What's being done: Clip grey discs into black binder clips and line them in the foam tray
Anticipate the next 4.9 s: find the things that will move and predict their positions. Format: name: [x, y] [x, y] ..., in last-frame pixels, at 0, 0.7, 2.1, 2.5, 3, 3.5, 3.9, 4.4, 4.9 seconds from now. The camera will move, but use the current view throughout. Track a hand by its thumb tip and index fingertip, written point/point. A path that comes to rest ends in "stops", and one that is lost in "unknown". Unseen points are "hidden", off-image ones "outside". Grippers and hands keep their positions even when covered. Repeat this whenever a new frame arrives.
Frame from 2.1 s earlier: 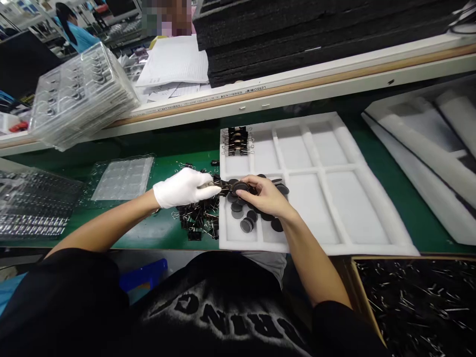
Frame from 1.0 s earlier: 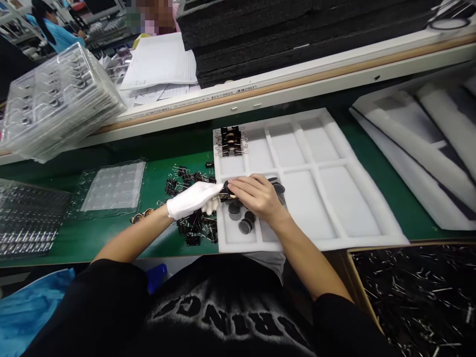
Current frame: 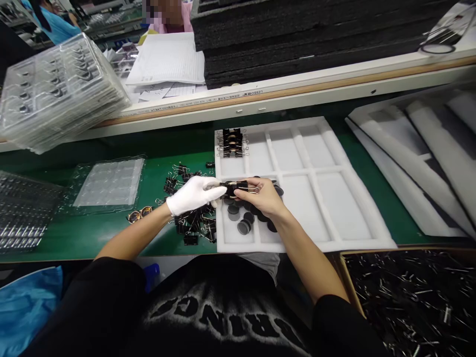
gold-rimmed disc with two binder clips: [234, 187] [234, 160] stops
gold watch case ring: [147, 211] hidden [141, 203] [209, 188] [233, 185] [233, 193] stops
grey disc: hidden [261, 181] [237, 186] [236, 189] [238, 184] [235, 190] [235, 191] [236, 195] [235, 197]
black binder clip: hidden hidden hidden hidden hidden [180, 180] [183, 181] [228, 185] [227, 188]
left hand: [226, 190]/[220, 198] [227, 162]/[220, 154] [155, 203]/[146, 187] [218, 189]/[215, 165] [241, 193]/[239, 173] [185, 172]/[174, 188] [186, 177]/[173, 188] [228, 189]/[206, 202] [227, 197]/[206, 200]
right hand: [231, 193]/[232, 186] [250, 174]/[250, 164] [237, 186]/[237, 183] [236, 187]/[237, 185] [235, 187]/[242, 179] [236, 187]/[235, 185] [236, 188]/[234, 186] [232, 197]/[229, 194] [233, 199]/[230, 196]

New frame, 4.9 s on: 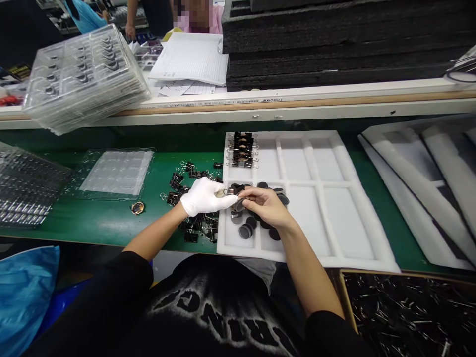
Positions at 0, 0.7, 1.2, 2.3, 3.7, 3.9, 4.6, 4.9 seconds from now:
gold watch case ring: [242, 198] [240, 202] [240, 200] [252, 189] [239, 196] [242, 196] [256, 179] [256, 180]
grey disc: [242, 199] [241, 202] [241, 201] [252, 189] [239, 198] [242, 197] [256, 179] [256, 180]
black binder clip: [234, 189] [235, 188] [234, 202] [259, 181] [243, 196] [246, 195] [266, 175] [267, 175]
black binder clip: hidden hidden hidden [210, 175] [233, 185] [236, 187] [235, 180] [246, 182]
left hand: [233, 198]/[212, 199] [231, 196]/[216, 201] [225, 206]/[207, 206] [212, 180]/[207, 179] [225, 184]/[219, 190] [230, 191]/[219, 188] [232, 184]/[222, 195] [243, 186]/[233, 198]
right hand: [240, 201]/[237, 198] [243, 197]/[240, 194] [242, 197]/[238, 196] [251, 190]/[252, 182] [232, 207]/[232, 194] [234, 207]/[233, 194] [257, 177]/[257, 175] [257, 177]/[258, 176]

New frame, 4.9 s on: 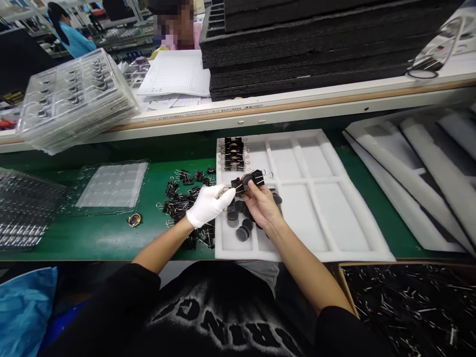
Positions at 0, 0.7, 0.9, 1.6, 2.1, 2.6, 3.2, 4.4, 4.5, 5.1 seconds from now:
gold watch case ring: [248, 182] [249, 183] [249, 183] [236, 183] [237, 173] [235, 173] stops
grey disc: [248, 182] [249, 184] [249, 186] [236, 186] [237, 175] [236, 175] [234, 178] stops
black binder clip: [257, 178] [258, 179] [259, 180] [243, 183] [242, 174] stops
black binder clip: [238, 185] [240, 184] [240, 184] [230, 184] [231, 174] [230, 174] [229, 176] stops
grey disc: hidden hidden hidden hidden hidden [259, 194] [255, 194] [227, 198] [225, 205] [222, 207]
black binder clip: hidden hidden hidden hidden hidden hidden hidden [202, 179] [214, 185] [223, 193]
left hand: [235, 190]/[226, 202] [236, 189]/[230, 199] [233, 176]/[236, 197] [229, 182]/[226, 182] [231, 175]/[227, 169] [228, 173]/[227, 170] [232, 174]/[225, 173] [199, 169]/[191, 178] [210, 174]/[201, 185] [222, 195]/[209, 204]
right hand: [248, 180]/[250, 178] [248, 182]/[249, 181] [247, 186]/[251, 179] [241, 186]/[245, 174] [262, 179]/[265, 170] [266, 175]/[269, 169] [251, 194]/[253, 188] [227, 194]/[224, 194] [226, 200]/[221, 199] [224, 206]/[221, 204]

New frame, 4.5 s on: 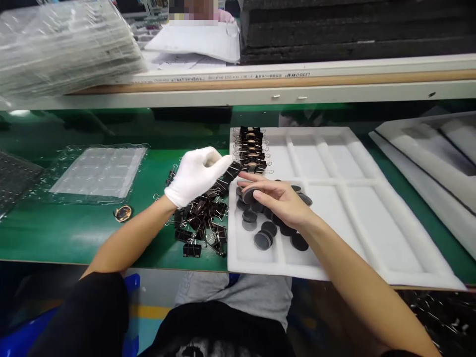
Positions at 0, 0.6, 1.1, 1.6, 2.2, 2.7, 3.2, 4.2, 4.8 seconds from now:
gold watch case ring: [123, 213] [123, 213] [123, 213] [134, 209] [146, 203] [151, 201] [140, 196] [246, 178] [252, 177]
grey disc: [251, 197] [246, 200] [249, 196] [249, 200] [252, 198] [253, 195] [254, 195] [278, 165] [255, 176]
black binder clip: [233, 172] [244, 183] [243, 181] [247, 185] [252, 180] [254, 179] [254, 179] [287, 154] [259, 175]
left hand: [229, 157]/[215, 171] [241, 187]/[222, 198] [243, 191]/[221, 191] [135, 188]/[128, 193] [145, 214]/[140, 211] [159, 204]/[153, 195] [153, 196]/[142, 183] [258, 179]/[260, 165] [258, 170]/[258, 178]
right hand: [250, 191]/[242, 191] [248, 200]/[240, 197] [251, 194]/[245, 190] [250, 198]/[245, 195] [251, 194]/[246, 191] [252, 191]/[247, 189] [252, 191]/[247, 189] [274, 168]/[272, 158] [261, 188]/[249, 176]

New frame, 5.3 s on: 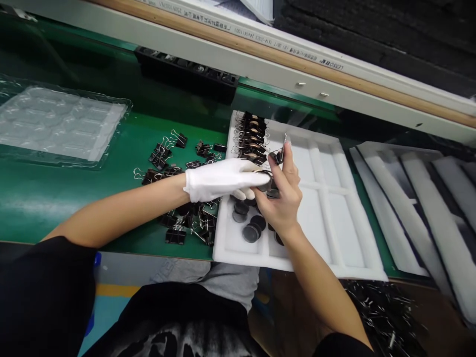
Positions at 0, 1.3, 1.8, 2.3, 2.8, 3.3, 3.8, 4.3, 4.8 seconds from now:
gold watch case ring: [264, 179] [259, 184] [263, 202] [264, 208] [277, 183] [274, 182] [277, 176] [232, 134] [213, 127]
grey disc: [266, 182] [260, 184] [264, 202] [264, 208] [278, 183] [275, 183] [279, 177] [231, 137] [231, 141]
black binder clip: [277, 157] [269, 154] [257, 168] [254, 179] [260, 166] [264, 180] [265, 175] [218, 122] [203, 122]
left hand: [276, 179]/[262, 185] [255, 132]/[225, 159] [246, 182]/[216, 174] [247, 193]/[216, 183] [254, 173]/[222, 172] [258, 186]/[228, 188] [262, 178]/[246, 183] [232, 128]/[192, 131] [223, 132]/[190, 137]
right hand: [254, 181]/[264, 154] [259, 193]/[258, 160] [266, 212]/[254, 180] [269, 221]/[257, 189] [273, 190]/[274, 159] [268, 193]/[269, 166] [266, 186]/[274, 166] [231, 200]/[231, 191] [218, 195]/[222, 196]

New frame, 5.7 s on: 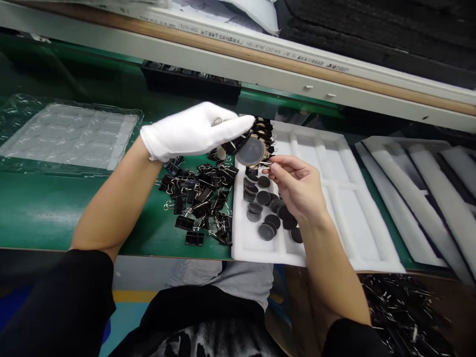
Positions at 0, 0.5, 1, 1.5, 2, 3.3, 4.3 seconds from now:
gold watch case ring: [251, 151] [242, 190] [256, 204] [265, 213] [257, 213] [279, 173] [280, 166]
grey disc: [251, 151] [242, 190] [256, 204] [265, 213] [257, 214] [280, 176] [279, 171]
black binder clip: [235, 143] [240, 181] [253, 194] hidden hidden [269, 171] [266, 162]
black binder clip: [253, 170] [277, 152] [269, 172] [279, 187] [273, 190] [290, 177] [294, 168]
left hand: [256, 119]/[220, 142] [263, 165]/[258, 160] [269, 177]/[245, 188] [278, 196]/[252, 201] [272, 196]/[243, 201] [283, 173]/[272, 163] [275, 168]/[271, 153]
right hand: [268, 165]/[272, 159] [289, 158]/[286, 153] [300, 154]/[271, 157] [295, 144]/[277, 176] [305, 150]/[268, 183] [337, 146]/[296, 172] [331, 137]/[285, 158]

